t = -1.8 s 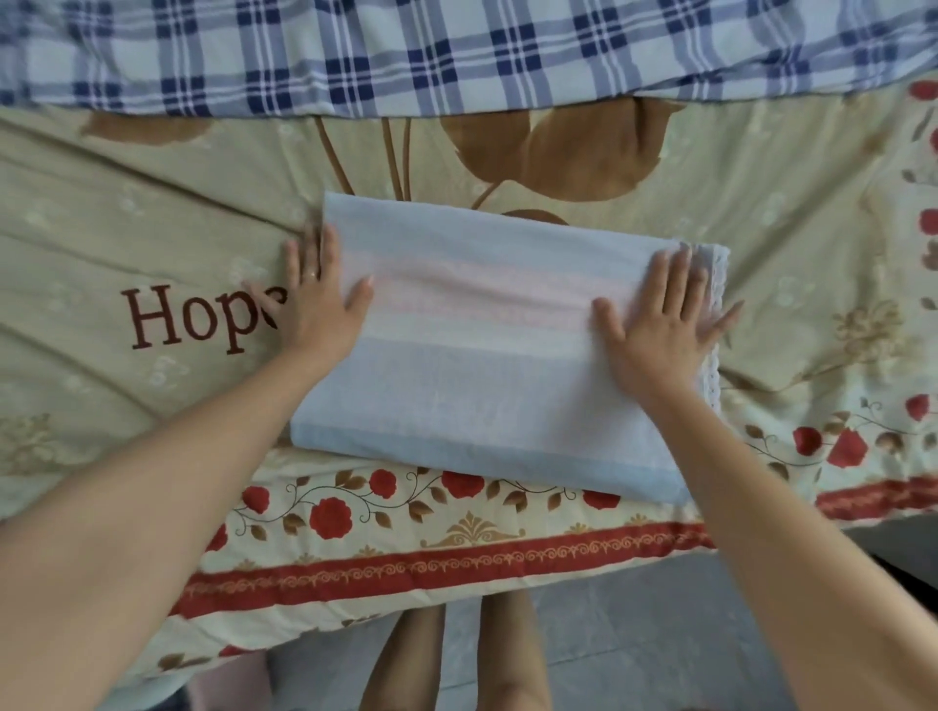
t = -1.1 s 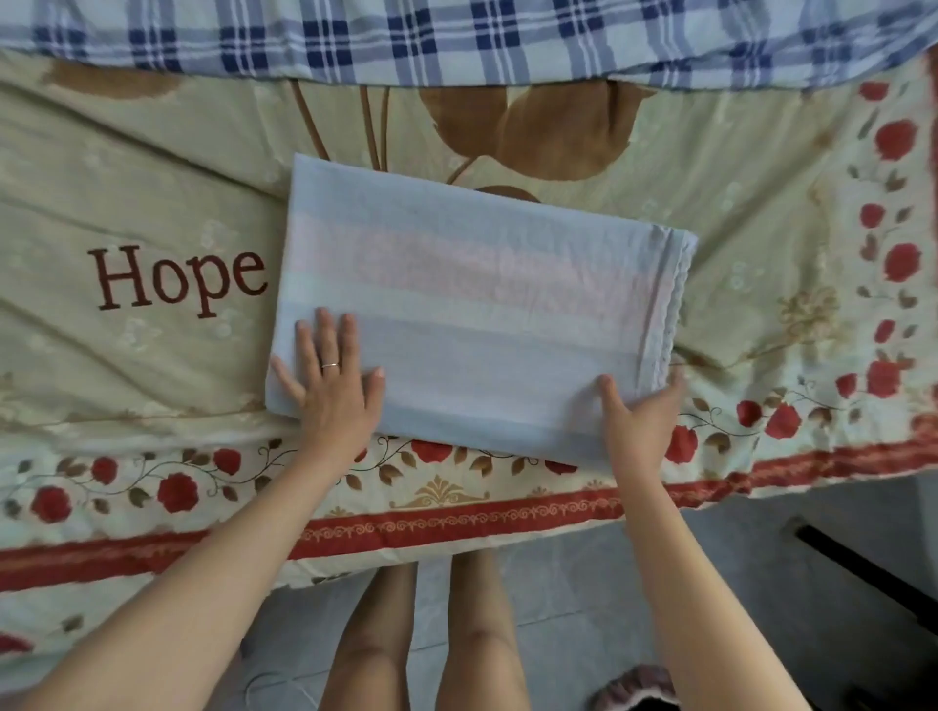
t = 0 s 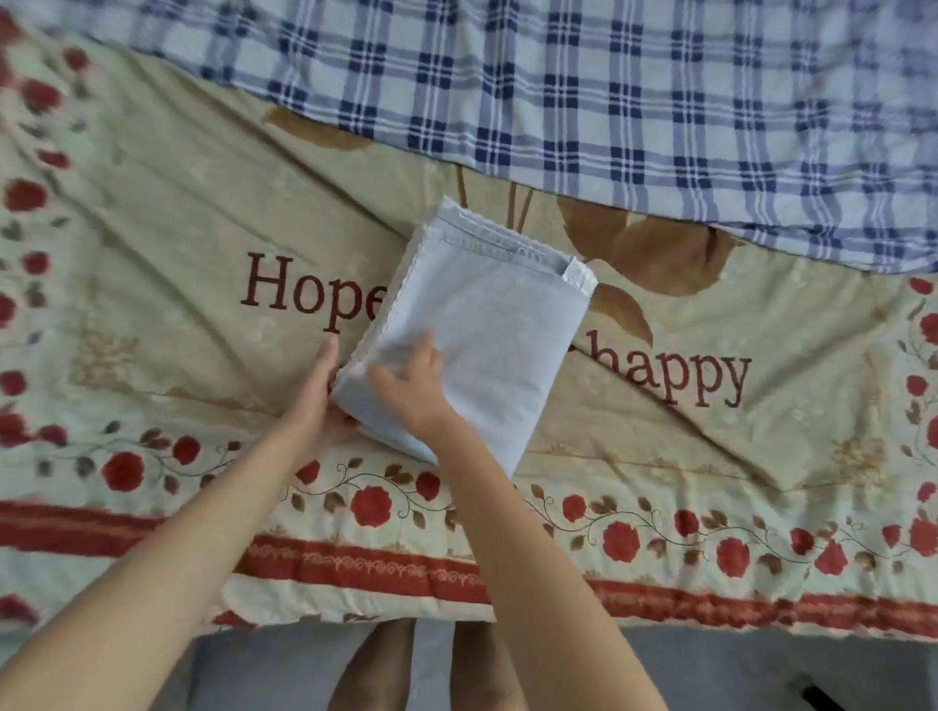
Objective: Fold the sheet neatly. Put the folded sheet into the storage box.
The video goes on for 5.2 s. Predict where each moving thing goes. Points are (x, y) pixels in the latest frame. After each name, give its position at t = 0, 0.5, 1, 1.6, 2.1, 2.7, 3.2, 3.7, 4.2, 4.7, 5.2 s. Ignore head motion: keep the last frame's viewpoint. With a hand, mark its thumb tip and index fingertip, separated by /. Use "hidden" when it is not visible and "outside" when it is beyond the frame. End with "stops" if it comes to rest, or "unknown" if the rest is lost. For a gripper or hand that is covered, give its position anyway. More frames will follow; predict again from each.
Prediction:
pale pastel striped sheet: (469, 334) (488, 345) (489, 352) (422, 417) outside (60, 416) (60, 416) (60, 416) (60, 416) (60, 416) (12, 474)
blue-grey grid-patterned sheet: hidden hidden hidden outside outside outside (86, 672) (107, 646) outside (131, 299) (317, 278)
left hand: (347, 330)/(389, 361) (398, 406)/(381, 400) (378, 380)/(331, 375) (278, 421)/(275, 418) outside outside outside outside outside outside outside
right hand: (362, 366)/(427, 321) (517, 350)/(569, 298) (426, 292)/(445, 228) (422, 343)/(461, 338) outside/(72, 397) outside (72, 698)/(96, 630) (57, 694)/(89, 667) outside outside outside

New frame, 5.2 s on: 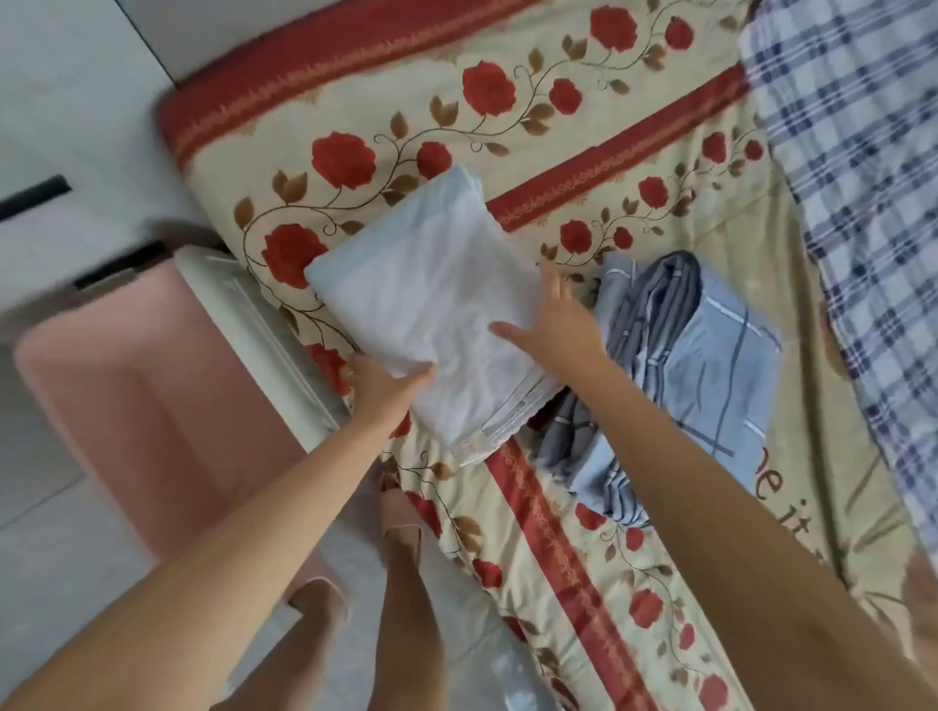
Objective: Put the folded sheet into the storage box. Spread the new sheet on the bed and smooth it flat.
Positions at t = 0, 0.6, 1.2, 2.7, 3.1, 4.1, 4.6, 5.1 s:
pale pastel striped sheet: (440, 311) (429, 356) (155, 428) (225, 427) (225, 427) hidden hidden hidden
blue-grey grid-patterned sheet: (674, 388) (674, 388) (674, 388) (674, 388) (670, 383) outside outside outside
left hand: (438, 362)/(387, 356) (337, 353)/(333, 356) (121, 541)/(85, 519) (213, 467)/(222, 408) (331, 501)/(366, 456) unknown
right hand: (492, 321)/(551, 261) (442, 362)/(458, 362) (122, 452)/(140, 441) (360, 425)/(381, 342) (665, 485)/(643, 463) unknown

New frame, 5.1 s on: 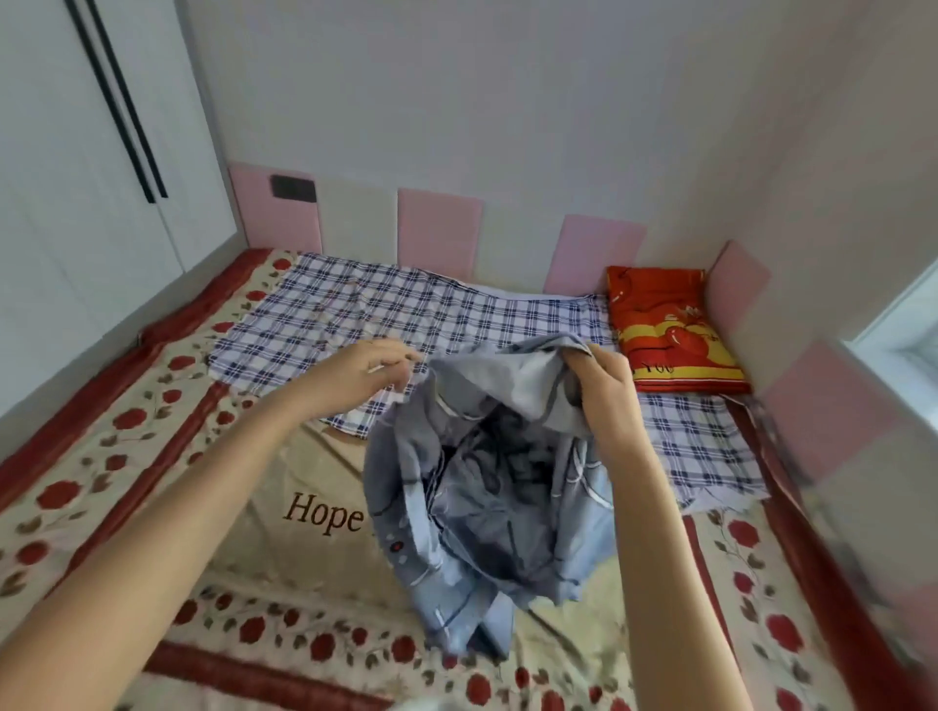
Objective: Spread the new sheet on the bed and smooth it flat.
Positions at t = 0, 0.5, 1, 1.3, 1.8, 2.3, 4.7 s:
blue-grey grid-patterned sheet: (491, 491) (496, 544) (458, 566) (465, 575) (454, 559) (455, 456) (528, 118)
left hand: (409, 375)/(412, 391) (511, 439)/(504, 440) (497, 468)/(470, 485) (477, 467)/(471, 470) (447, 419)/(428, 448) (398, 305)/(419, 266) outside
right hand: (566, 350)/(567, 375) (543, 404)/(533, 416) (518, 455)/(501, 460) (481, 450)/(481, 469) (463, 495)/(486, 486) (597, 325)/(578, 311) outside

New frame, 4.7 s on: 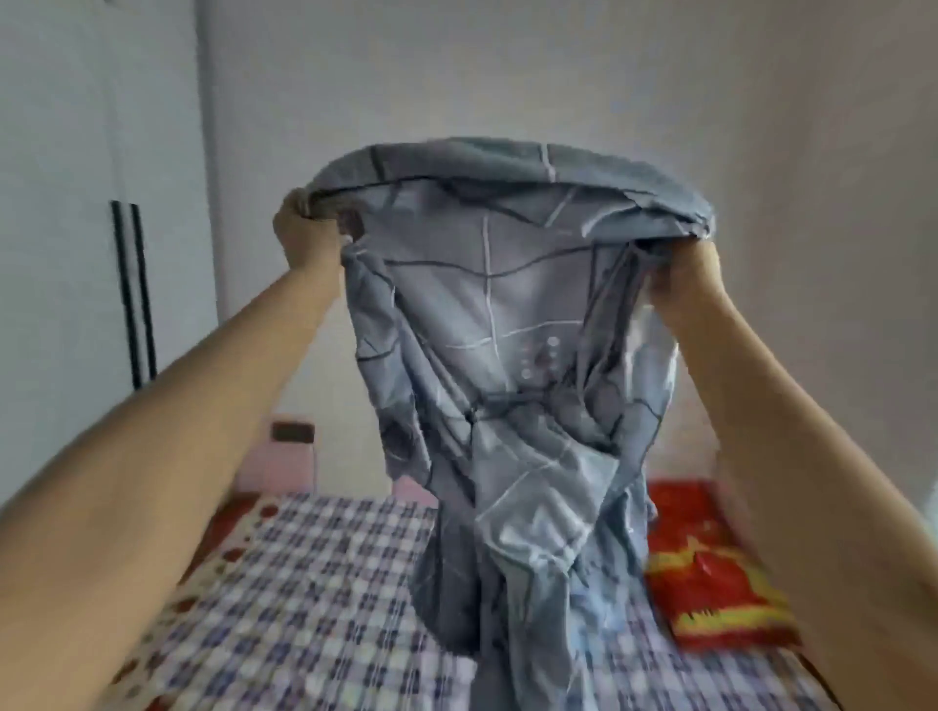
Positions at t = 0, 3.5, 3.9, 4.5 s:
blue-grey grid-patterned sheet: (513, 396) hidden (588, 160) (516, 603)

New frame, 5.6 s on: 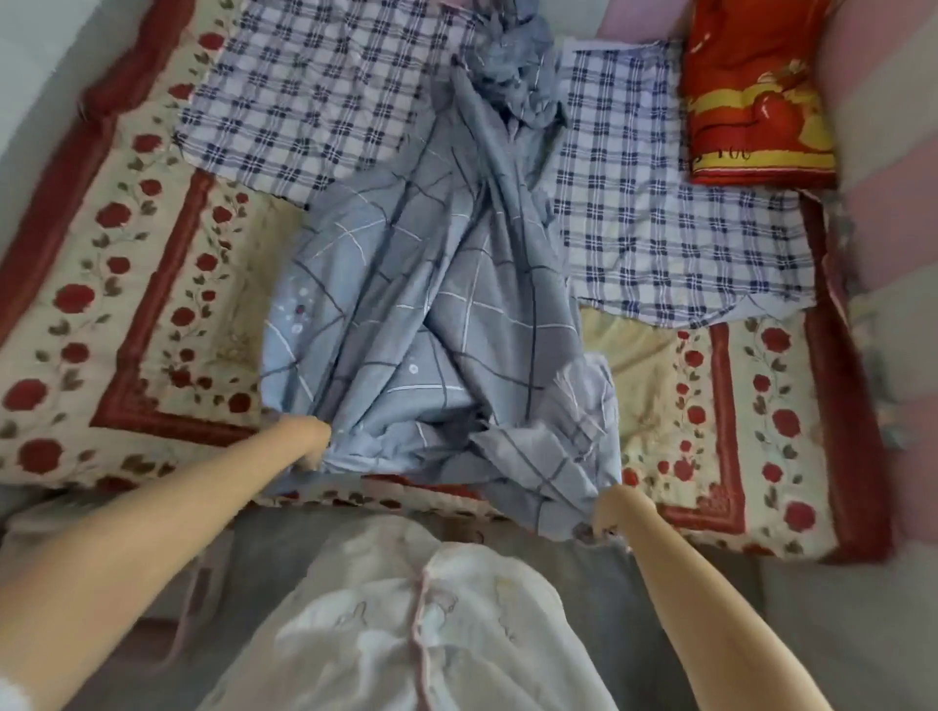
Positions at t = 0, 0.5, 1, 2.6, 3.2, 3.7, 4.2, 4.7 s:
blue-grey grid-patterned sheet: (447, 308) (620, 20) hidden (471, 220) (445, 228) (465, 239) (492, 270) (546, 430)

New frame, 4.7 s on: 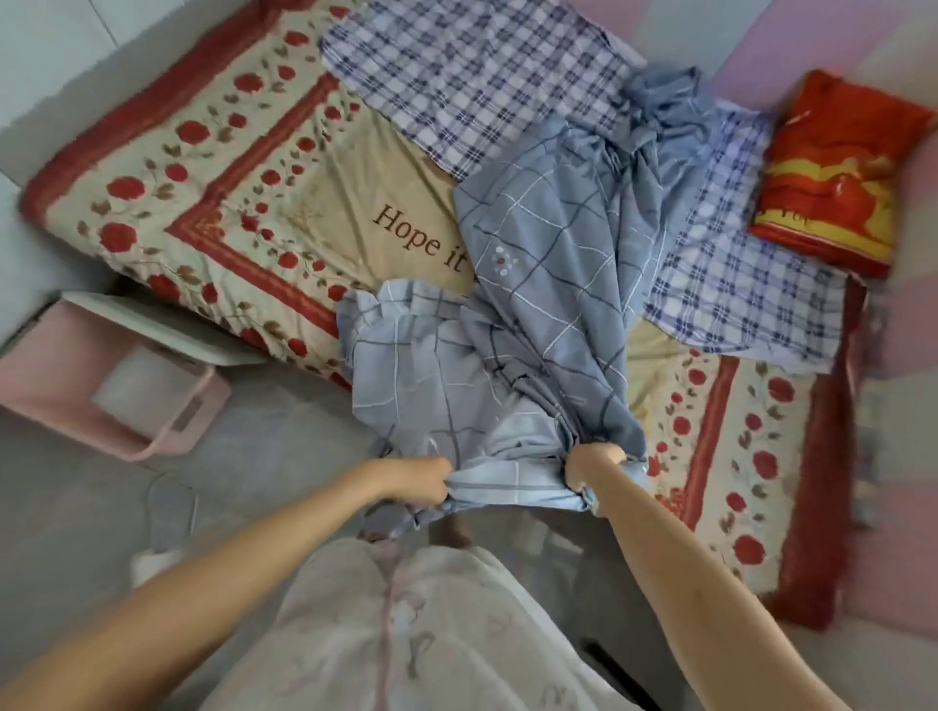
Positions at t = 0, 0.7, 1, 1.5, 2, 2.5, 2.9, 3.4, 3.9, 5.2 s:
blue-grey grid-patterned sheet: (542, 308) (598, 423) (630, 365) (447, 286) (280, 166) (306, 121) (270, 135) (203, 97) (208, 135) (221, 212)
left hand: (424, 494)/(427, 496) (540, 700)/(523, 665) (531, 573)/(533, 573) (251, 240)/(252, 209) (77, 77)/(48, 41) (71, 24)/outside (111, 65)/(105, 38) (89, 25)/outside (57, 135)/(81, 160) (118, 254)/(120, 256)
right hand: (578, 478)/(591, 464) outside (681, 524)/(686, 528) (501, 88)/(488, 105) outside outside/(268, 5) (146, 122)/(139, 71) (151, 81)/(145, 73) outside (131, 178)/(118, 177)

